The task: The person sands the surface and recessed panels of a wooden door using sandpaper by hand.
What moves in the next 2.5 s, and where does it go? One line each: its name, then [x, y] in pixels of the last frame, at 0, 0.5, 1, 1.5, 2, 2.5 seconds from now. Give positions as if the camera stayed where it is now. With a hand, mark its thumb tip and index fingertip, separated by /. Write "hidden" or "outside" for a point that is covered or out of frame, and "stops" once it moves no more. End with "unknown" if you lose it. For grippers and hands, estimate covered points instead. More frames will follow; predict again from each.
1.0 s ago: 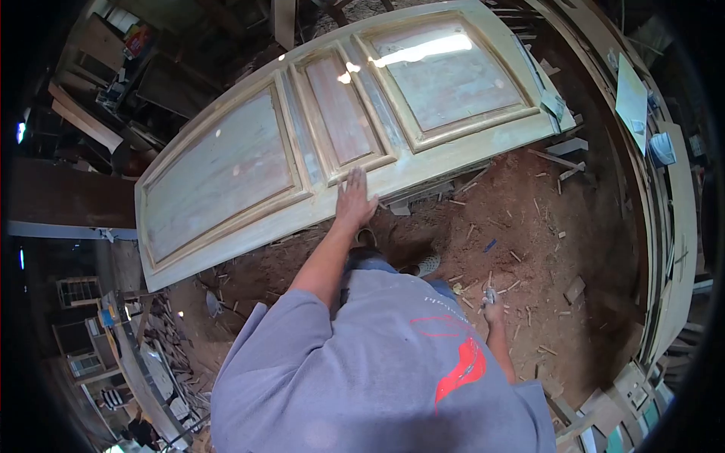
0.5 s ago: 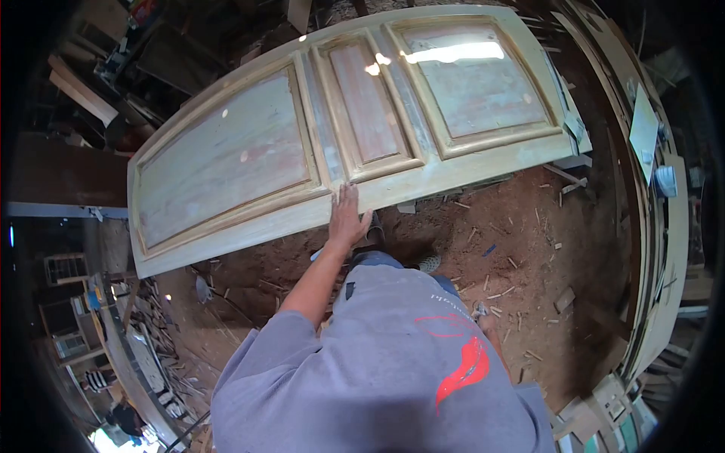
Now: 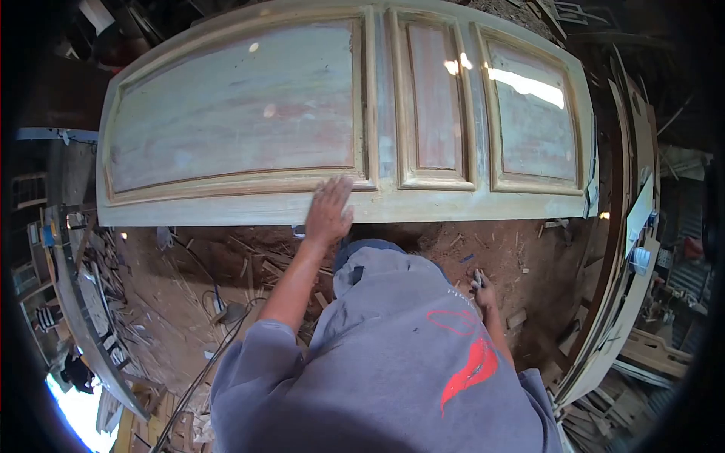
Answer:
small folded piece of sandpaper: [477, 279] [465, 240] [468, 233] [464, 242] [466, 246] [480, 256]
left hand: [350, 207]/[349, 180] [355, 203]/[360, 181] [359, 198]/[361, 178] [365, 194]/[365, 168] [368, 184]/[371, 160] [368, 182]/[366, 150]
right hand: [471, 281]/[473, 271] [464, 238]/[466, 238] [467, 231]/[470, 227] [463, 241]/[466, 240] [464, 244]/[468, 244] [477, 253]/[479, 253]

